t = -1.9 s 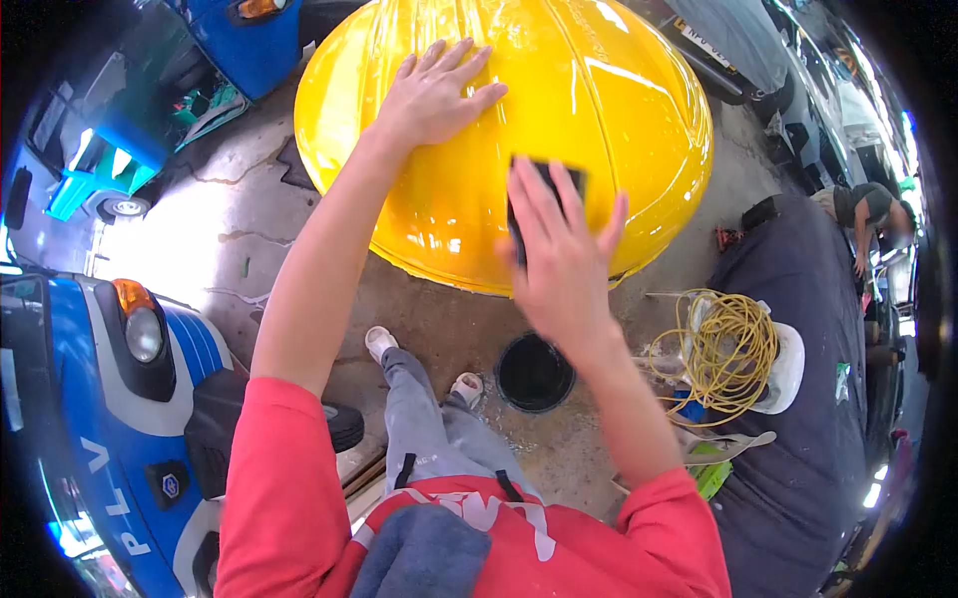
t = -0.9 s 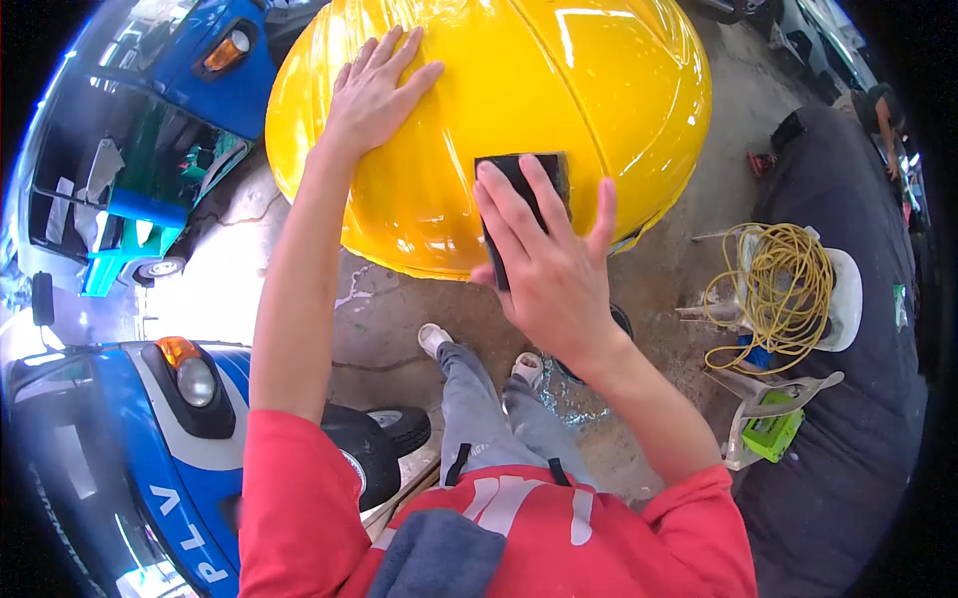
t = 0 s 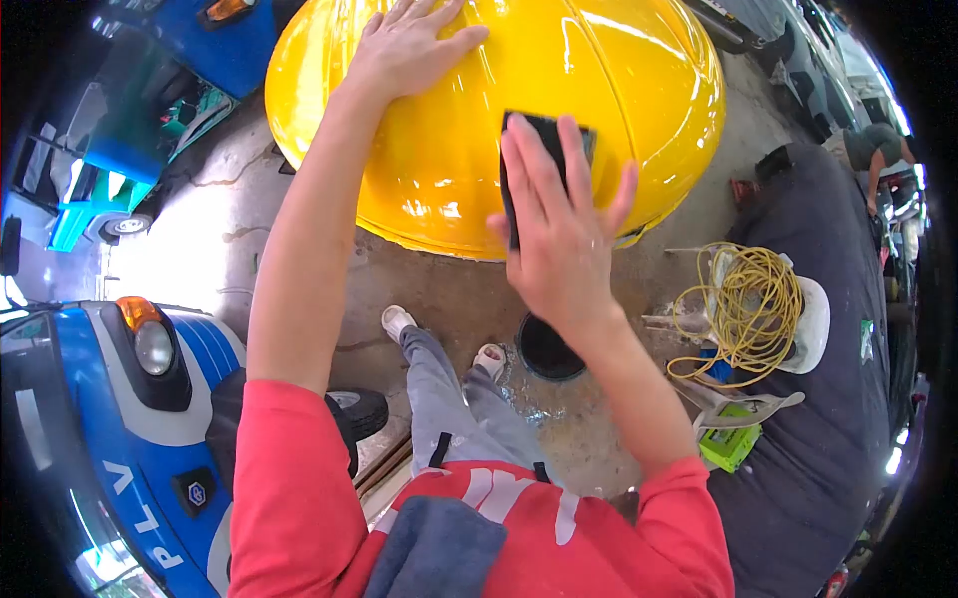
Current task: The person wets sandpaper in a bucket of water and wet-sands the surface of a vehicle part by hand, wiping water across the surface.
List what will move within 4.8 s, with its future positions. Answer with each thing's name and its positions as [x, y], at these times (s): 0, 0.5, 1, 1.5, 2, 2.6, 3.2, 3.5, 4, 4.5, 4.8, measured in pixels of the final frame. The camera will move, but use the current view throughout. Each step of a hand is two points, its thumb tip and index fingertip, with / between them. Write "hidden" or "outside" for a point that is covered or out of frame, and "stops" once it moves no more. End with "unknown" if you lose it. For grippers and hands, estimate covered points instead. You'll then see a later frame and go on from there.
black sandpaper sheet: [545, 175] [554, 191] [530, 109] [598, 358] [567, 217] [543, 193] [547, 190] [547, 195] [575, 320] [540, 154] [533, 123]
left hand: [476, 33]/outside [470, 40]/outside [472, 34]/outside [480, 185]/[515, 125] [463, 69]/[487, 41] [476, 65]/[486, 31] unknown
right hand: [501, 217]/[507, 148] [506, 236]/[520, 163] [492, 162]/[506, 96] [630, 350]/[610, 324] [537, 248]/[553, 188] [499, 222]/[510, 158] [504, 218]/[511, 155] [508, 228]/[515, 170] [583, 331]/[588, 301] [507, 178]/[510, 116] [501, 148]/[506, 93]

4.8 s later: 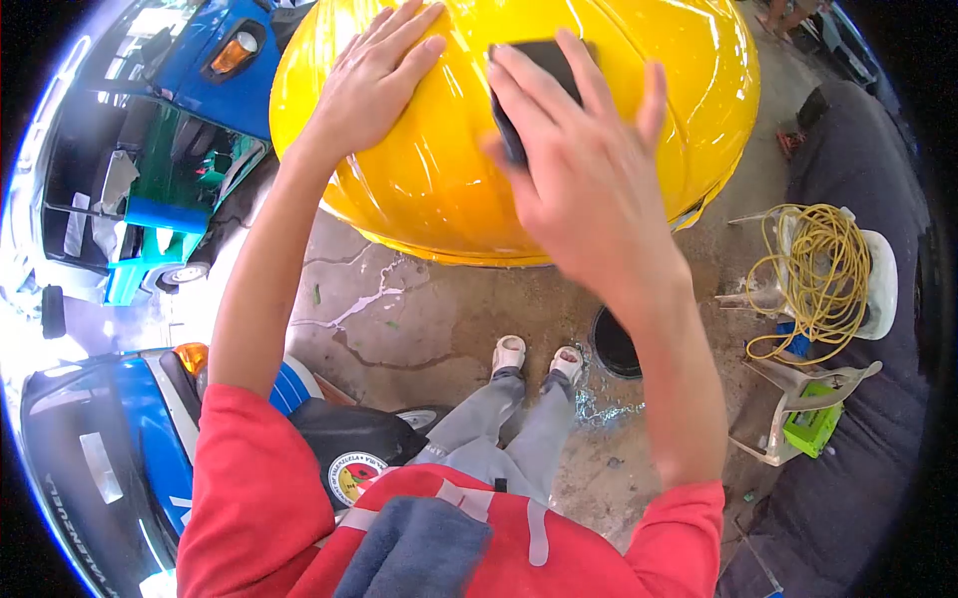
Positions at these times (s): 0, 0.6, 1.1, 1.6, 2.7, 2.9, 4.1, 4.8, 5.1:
black sandpaper sheet: [540, 99] [541, 89] [511, 34] [497, 20] outside outside outside [614, 211] [587, 147]
left hand: [431, 46]/[427, 8] [432, 47]/[431, 4] [429, 43]/[419, 7] [429, 46]/[418, 10] [427, 41]/[416, 5] [429, 42]/[417, 5] [429, 45]/[417, 7] [430, 52]/[422, 10] [538, 213]/[524, 122]
right hand: [511, 137]/[499, 71] [506, 139]/[503, 79] [486, 77]/[473, 27] [482, 68]/[470, 21] outside [458, 15]/outside [451, 7]/outside [592, 281]/[567, 191] [689, 389]/[696, 341]

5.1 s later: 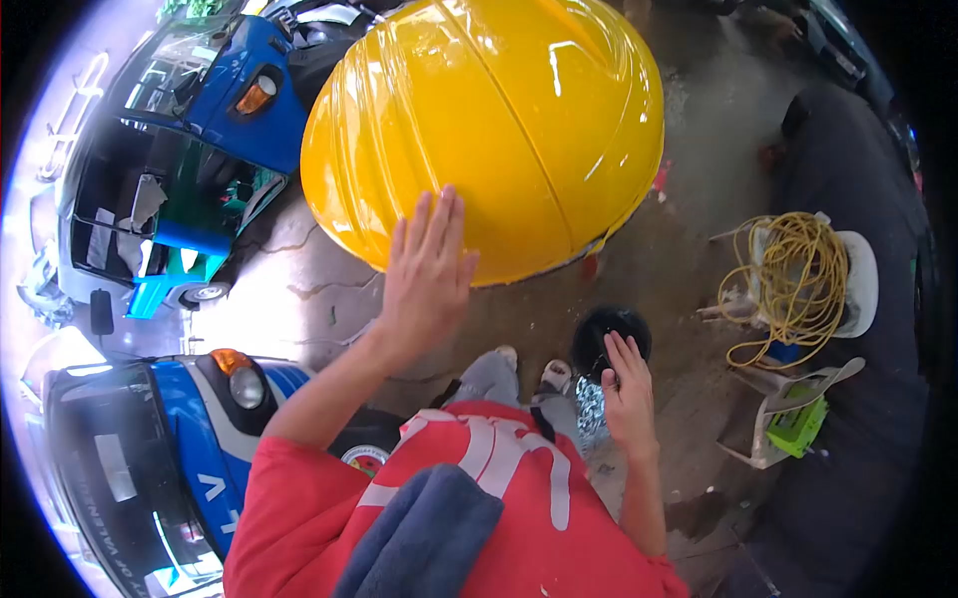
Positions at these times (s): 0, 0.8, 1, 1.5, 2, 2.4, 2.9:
black sandpaper sheet: [487, 216] [450, 136] [436, 93] [403, 22] stops
left hand: [464, 254]/[455, 203] [396, 34]/[396, 29] [378, 37]/[379, 32] stops
right hand: [601, 370]/[609, 336] [431, 163]/[447, 122] [416, 124]/[424, 88] [390, 33]/[399, 22] [394, 29]/[402, 22] stops

